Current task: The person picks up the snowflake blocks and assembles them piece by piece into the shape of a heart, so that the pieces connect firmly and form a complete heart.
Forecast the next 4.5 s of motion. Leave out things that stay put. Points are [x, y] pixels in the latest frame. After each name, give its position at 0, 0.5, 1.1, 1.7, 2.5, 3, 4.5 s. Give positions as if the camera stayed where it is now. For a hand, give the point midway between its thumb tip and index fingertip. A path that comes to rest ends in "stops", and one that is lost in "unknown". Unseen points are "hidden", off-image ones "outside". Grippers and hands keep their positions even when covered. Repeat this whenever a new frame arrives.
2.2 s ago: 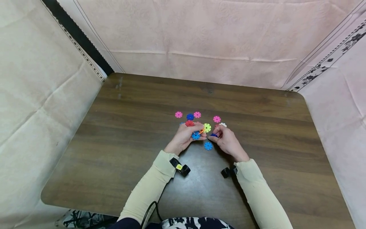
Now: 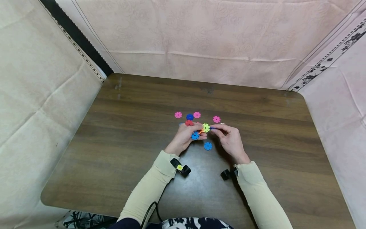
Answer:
right hand: [210, 129] [209, 128] [212, 124] [214, 125] [219, 128] [217, 128] [216, 122]

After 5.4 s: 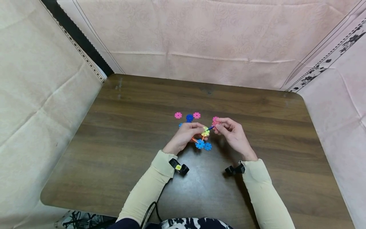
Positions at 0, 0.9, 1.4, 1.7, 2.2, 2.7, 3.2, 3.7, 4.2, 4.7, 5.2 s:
multicolored snowflake block assembly: [203, 138] [203, 136] [203, 137] [203, 137] [202, 137] [202, 137] [202, 138] [203, 138] [208, 139] [211, 140] [211, 144]
red snowflake block: [216, 125] [213, 121] [210, 121] [210, 121] [209, 121] [208, 120] [209, 121] [209, 121] [214, 120] [216, 120] [218, 124]
left hand: [205, 129] [202, 127] [202, 123] [204, 124] [202, 125] [202, 124] [202, 124] [203, 124] [210, 122] [212, 122] [214, 126]
right hand: [215, 124] [219, 127] [221, 128] [222, 128] [223, 124] [215, 126] [215, 126] [215, 126] [217, 124] [220, 125] [221, 130]

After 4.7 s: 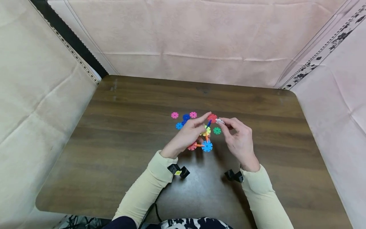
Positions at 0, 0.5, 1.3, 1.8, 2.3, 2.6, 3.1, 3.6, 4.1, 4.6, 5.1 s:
multicolored snowflake block assembly: [207, 139] [207, 143] [204, 143] [202, 142] [201, 144] [198, 143] [187, 135] [188, 144] [190, 144] [190, 138] [195, 125]
dark blue snowflake block: [209, 124] [210, 128] [207, 128] [205, 128] [205, 129] [202, 129] [188, 121] [195, 129] [196, 132] [200, 127] [207, 117]
red snowflake block: [212, 118] [214, 123] [210, 122] [209, 122] [209, 123] [207, 125] [192, 116] [200, 125] [203, 128] [206, 124] [214, 116]
white snowflake block: [220, 122] [220, 126] [216, 125] [215, 125] [216, 128] [213, 129] [215, 131] [208, 128] [207, 129] [213, 126] [220, 120]
left hand: [208, 120] [210, 124] [206, 125] [205, 124] [207, 124] [205, 125] [195, 117] [199, 126] [202, 127] [196, 117] [192, 112]
right hand: [216, 123] [217, 129] [214, 127] [212, 127] [211, 129] [211, 132] [213, 133] [206, 131] [207, 132] [211, 128] [218, 122]

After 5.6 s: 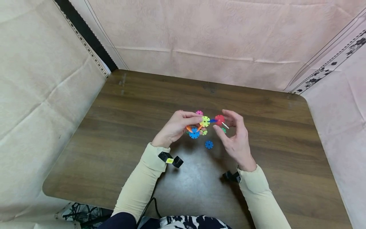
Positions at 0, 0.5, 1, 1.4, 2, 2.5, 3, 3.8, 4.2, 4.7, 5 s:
dark blue snowflake block: [213, 121] [216, 125] [236, 116] [212, 124] [211, 124] [212, 126] [211, 123] [210, 123] [210, 122] [208, 119] [207, 117]
red snowflake block: [220, 120] [231, 119] [244, 119] [220, 127] [218, 127] [218, 126] [218, 124] [217, 123] [216, 124] [214, 120] [214, 120]
white snowflake block: [225, 125] hidden hidden hidden hidden [222, 131] [222, 129] [221, 129] [221, 130] [217, 128] [216, 127]
left hand: [202, 119] [206, 123] [199, 122] [201, 120] [201, 119] [202, 120] [201, 120] [201, 119] [201, 119] [197, 114] [195, 111]
right hand: [219, 121] [215, 124] [233, 117] [210, 126] [208, 126] [210, 125] [212, 122] stops

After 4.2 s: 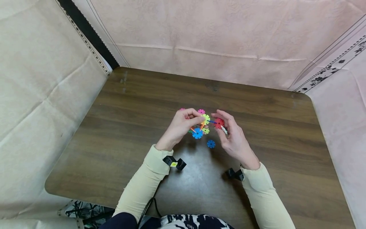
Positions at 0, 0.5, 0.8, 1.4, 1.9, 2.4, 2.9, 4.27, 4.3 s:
multicolored snowflake block assembly: [201, 127] [199, 123] [199, 120] [199, 121] [198, 120] [203, 122] [200, 115] [197, 119] [197, 119]
dark blue snowflake block: [212, 122] [210, 118] [210, 116] [209, 116] [208, 116] [213, 116] [209, 107] [194, 108] [194, 109]
red snowflake block: [218, 123] [216, 120] [216, 119] [216, 119] [215, 119] [220, 118] [216, 107] [197, 101] [196, 102]
white snowflake block: [224, 130] [220, 128] [219, 126] [219, 126] [218, 126] [224, 125] [221, 114] [205, 99] [205, 100]
left hand: [203, 118] [199, 114] [197, 110] [198, 110] [196, 109] [200, 115] [198, 111] [198, 107] [198, 108]
right hand: [214, 122] [214, 123] [216, 123] [216, 123] [216, 123] [220, 121] [223, 119] [220, 132] [220, 132]

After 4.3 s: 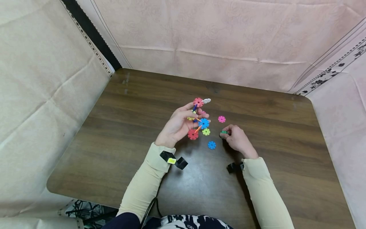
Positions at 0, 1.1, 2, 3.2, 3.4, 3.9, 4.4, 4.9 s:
multicolored snowflake block assembly: [198, 120] [199, 128] [198, 129] [194, 131] [193, 131] [193, 131] [194, 132] [196, 136]
dark blue snowflake block: [195, 109] [200, 116] [199, 118] [190, 121] [189, 122] [189, 121] [191, 123] [194, 125]
red snowflake block: [198, 102] [205, 112] [205, 114] [194, 111] [193, 111] [193, 110] [195, 112] [199, 120]
white snowflake block: [206, 101] [213, 113] [211, 115] [202, 112] [200, 112] [201, 111] [202, 113] [204, 116]
green snowflake block: [224, 132] [222, 113] [218, 116] [208, 109] [207, 109] [207, 109] [209, 111] [210, 114]
lime yellow snowflake block: [206, 132] hidden hidden [207, 131] [207, 131] [219, 112] stops
left hand: [200, 109] [205, 112] [206, 114] [202, 112] [200, 112] [201, 114] [203, 115] [206, 116]
right hand: [221, 133] [221, 111] [217, 115] [207, 128] [205, 132] [217, 114] stops

